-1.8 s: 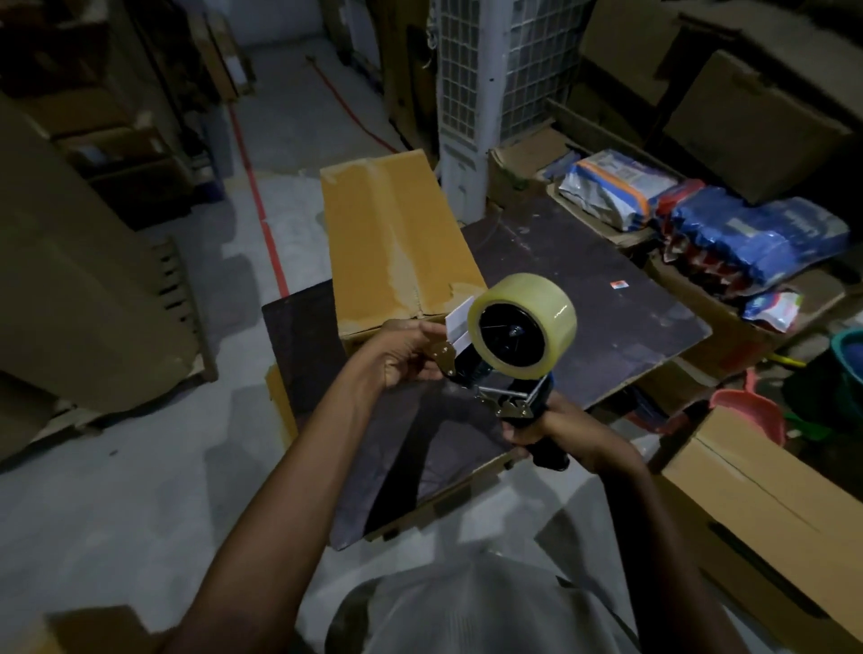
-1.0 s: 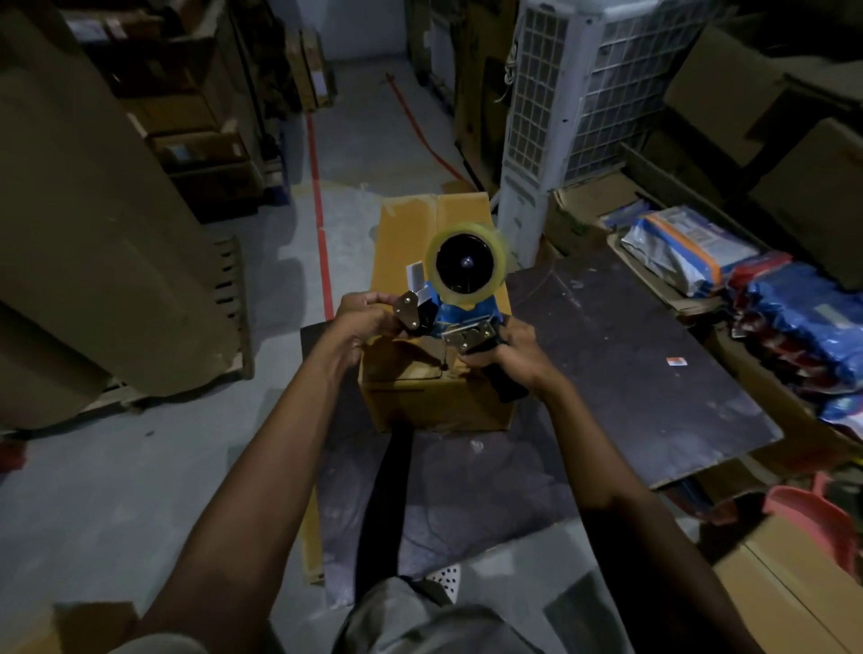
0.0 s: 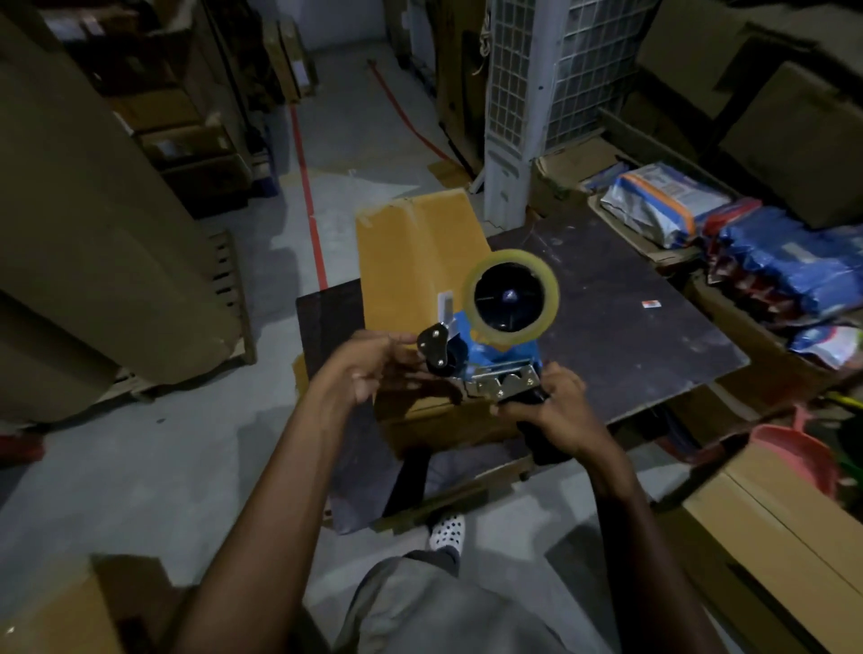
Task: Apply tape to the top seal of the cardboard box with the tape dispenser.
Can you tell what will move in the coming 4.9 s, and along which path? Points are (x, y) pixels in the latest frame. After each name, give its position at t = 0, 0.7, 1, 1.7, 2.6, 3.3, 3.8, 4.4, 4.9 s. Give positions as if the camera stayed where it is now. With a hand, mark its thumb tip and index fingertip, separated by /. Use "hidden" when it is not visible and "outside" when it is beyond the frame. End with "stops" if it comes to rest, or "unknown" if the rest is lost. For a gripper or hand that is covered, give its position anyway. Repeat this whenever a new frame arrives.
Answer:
tape dispenser with clear tape roll: (496, 342) (569, 409) (559, 416) (483, 315) (418, 257) (440, 253) (435, 243) (436, 240) (444, 261)
left hand: (406, 368)/(419, 350) (432, 327)/(439, 307) (430, 314)/(431, 282) (390, 258)/(386, 235) (374, 229)/(371, 211) (393, 191)/(395, 178) (403, 184)/(402, 167) (416, 189)/(408, 206) (414, 192)/(403, 212)
right hand: (493, 413)/(509, 399) (546, 484)/(568, 502) (542, 489)/(560, 495) (461, 378)/(496, 381) (433, 296)/(440, 290) (426, 291)/(439, 297) (419, 279)/(435, 280) (423, 283)/(435, 280) (432, 313)/(443, 307)

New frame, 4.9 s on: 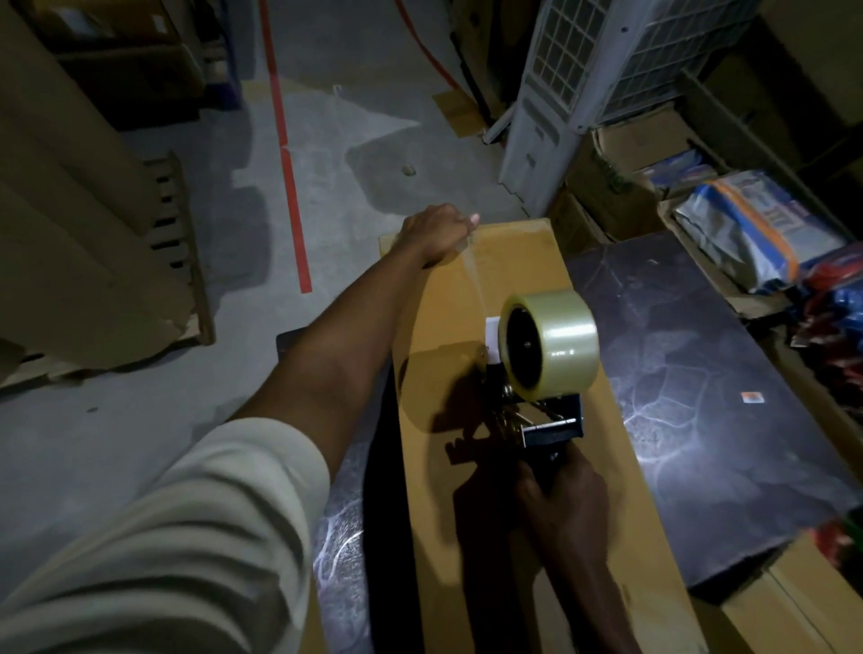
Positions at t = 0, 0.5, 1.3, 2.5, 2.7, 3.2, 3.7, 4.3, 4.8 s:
tape dispenser with clear tape roll: (539, 378) (554, 414) (552, 410) (558, 400) (558, 407) (549, 402) (567, 446) (571, 457) (574, 461)
left hand: (477, 216)/(452, 239) (485, 311)/(496, 273) (482, 367)/(495, 343) (485, 362)/(488, 347) (484, 362)/(486, 345) (480, 360)/(480, 349) (479, 361)/(499, 344) (490, 382)/(508, 360) (499, 426)/(500, 402)
right hand: (519, 474)/(535, 459) (527, 506)/(543, 494) (531, 499)/(545, 494) (560, 519)/(548, 437) (561, 530)/(549, 451) (558, 526)/(544, 446) (556, 567)/(563, 501) (557, 576)/(567, 516) (564, 575)/(570, 508)

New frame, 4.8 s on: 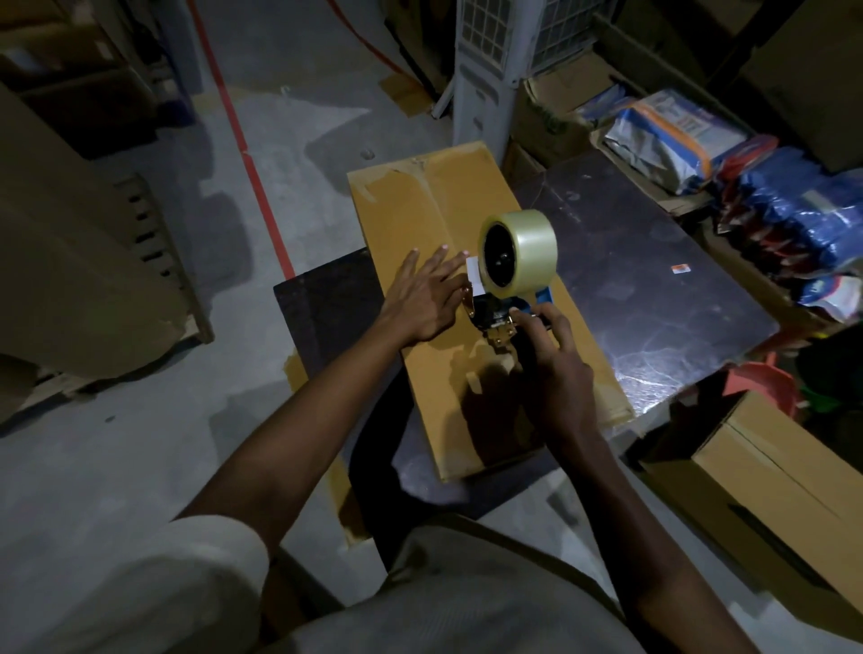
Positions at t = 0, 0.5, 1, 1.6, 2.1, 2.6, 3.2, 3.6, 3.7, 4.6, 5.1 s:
tape dispenser with clear tape roll: (512, 283) (513, 297) (516, 302) (540, 344) (550, 344) (558, 334) (531, 354) (539, 374) (546, 385) (564, 415) (586, 460)
left hand: (461, 289)/(463, 281) (456, 296)/(458, 275) (457, 291)/(462, 275) (473, 340)/(481, 334) (476, 340)/(479, 312) (476, 339)/(477, 302) (477, 346)/(478, 330) (475, 346)/(487, 327) (472, 344)/(486, 324) (496, 396)/(498, 377) (495, 395)/(508, 382)
right hand: (521, 370)/(514, 315) (525, 379)/(515, 321) (525, 390)/(518, 333) (543, 437)/(543, 378) (552, 435)/(552, 372) (556, 424)/(560, 364) (548, 445)/(534, 387) (560, 466)/(543, 409) (566, 479)/(549, 422) (574, 509)/(567, 453) (605, 558)/(593, 509)

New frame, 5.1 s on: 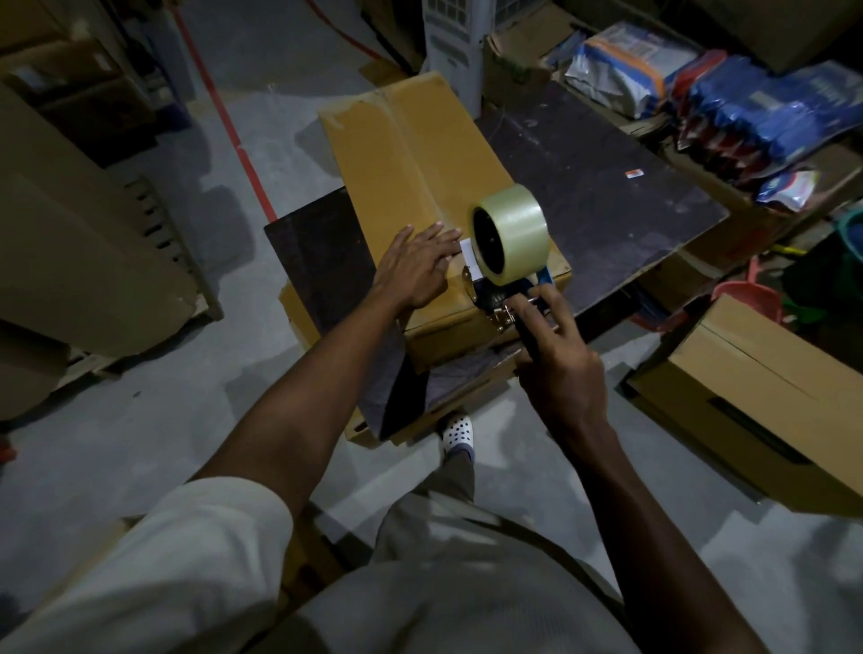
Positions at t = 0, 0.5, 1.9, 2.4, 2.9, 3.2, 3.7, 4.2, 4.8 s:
tape dispenser with clear tape roll: (507, 266) (522, 289) (543, 335) (576, 423) (602, 400) (608, 376) (616, 349) (606, 288) (545, 199)
long brown cardboard box: (431, 213) (431, 213) (431, 213) (431, 213) (431, 213) (436, 217) (431, 227) (444, 225) (442, 229)
left hand: (445, 255)/(459, 249) (467, 296)/(474, 258) (476, 305)/(488, 271) (501, 295)/(491, 277) (505, 310)/(479, 264) (414, 285)/(391, 308) (474, 299)/(461, 330) (490, 289)/(505, 288) (437, 198)/(434, 175)
right hand: (534, 352)/(514, 301) (544, 381)/(524, 329) (562, 428)/(546, 375) (584, 496)/(579, 441) (588, 464)/(603, 414) (591, 447)/(624, 389) (598, 427)/(637, 366) (590, 373)/(644, 307) (542, 272)/(576, 210)

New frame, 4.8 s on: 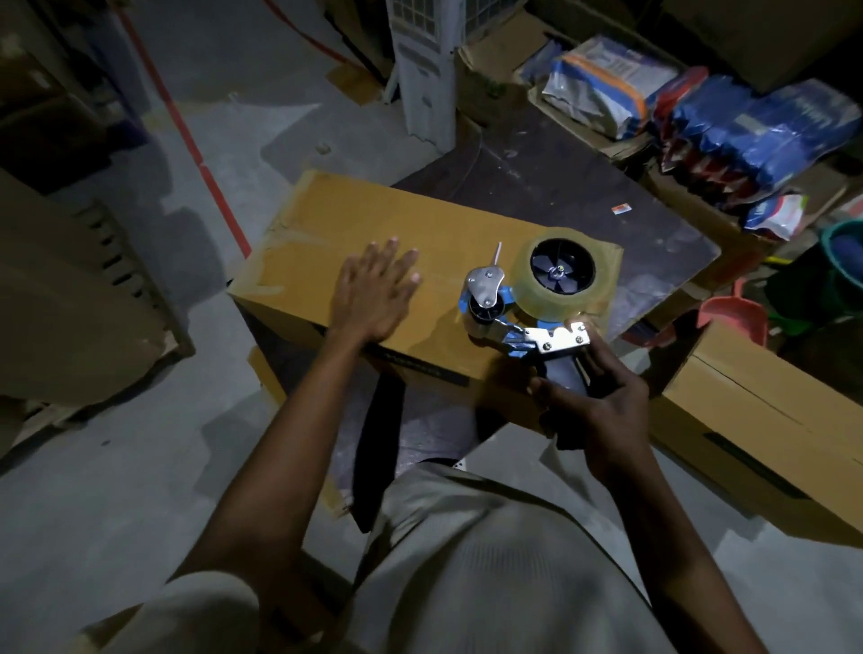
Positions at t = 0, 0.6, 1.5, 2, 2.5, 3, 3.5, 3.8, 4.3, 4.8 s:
tape dispenser with clear tape roll: (537, 305) (458, 274) (602, 315) (756, 407) (834, 441) (852, 458) (853, 439) (832, 378) (768, 279) (774, 250)
long brown cardboard box: (421, 286) (427, 293) (423, 284) (443, 262) stops
left hand: (413, 276)/(408, 246) (306, 229)/(278, 215) (537, 397)/(537, 346) (612, 308)/(598, 291) (700, 407)/(723, 437) (669, 423)/(706, 440) (689, 471)/(726, 455) (648, 394)/(704, 394) (614, 277)/(632, 282) (592, 159)/(607, 139)
right hand: (537, 389)/(572, 320) (464, 355)/(488, 287) (595, 403)/(641, 334) (714, 501)/(795, 439) (772, 520)/outside (789, 540)/outside (798, 526)/outside (789, 472)/outside (744, 366)/(804, 310) (743, 332)/(799, 287)

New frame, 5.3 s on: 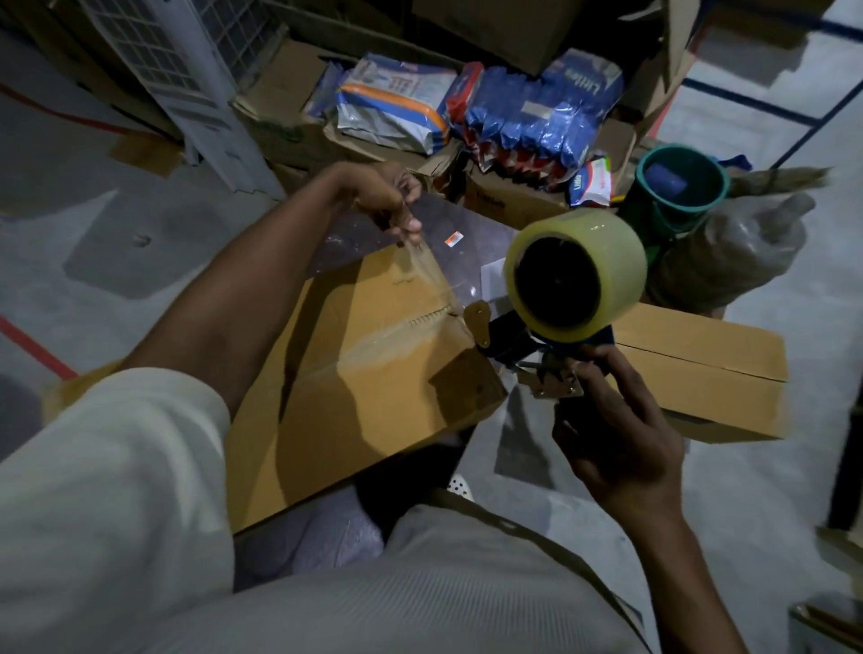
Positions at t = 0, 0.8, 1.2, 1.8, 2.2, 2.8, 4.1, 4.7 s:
tape dispenser with clear tape roll: (556, 313) (502, 307) (505, 304) (496, 308) (502, 306) (509, 312) (563, 387) (588, 458)
left hand: (408, 225)/(409, 203) (409, 228)/(411, 210) (407, 211)/(400, 223) (426, 234)/(416, 253) (444, 244)/(398, 220) (435, 236)/(413, 237) (459, 270)/(419, 229) (453, 273)/(418, 230)
right hand: (560, 421)/(584, 364) (524, 411)/(517, 354) (532, 394)/(525, 349) (529, 404)/(514, 357) (525, 408)/(519, 355) (528, 415)/(523, 360) (574, 490)/(580, 431) (609, 580)/(601, 518)

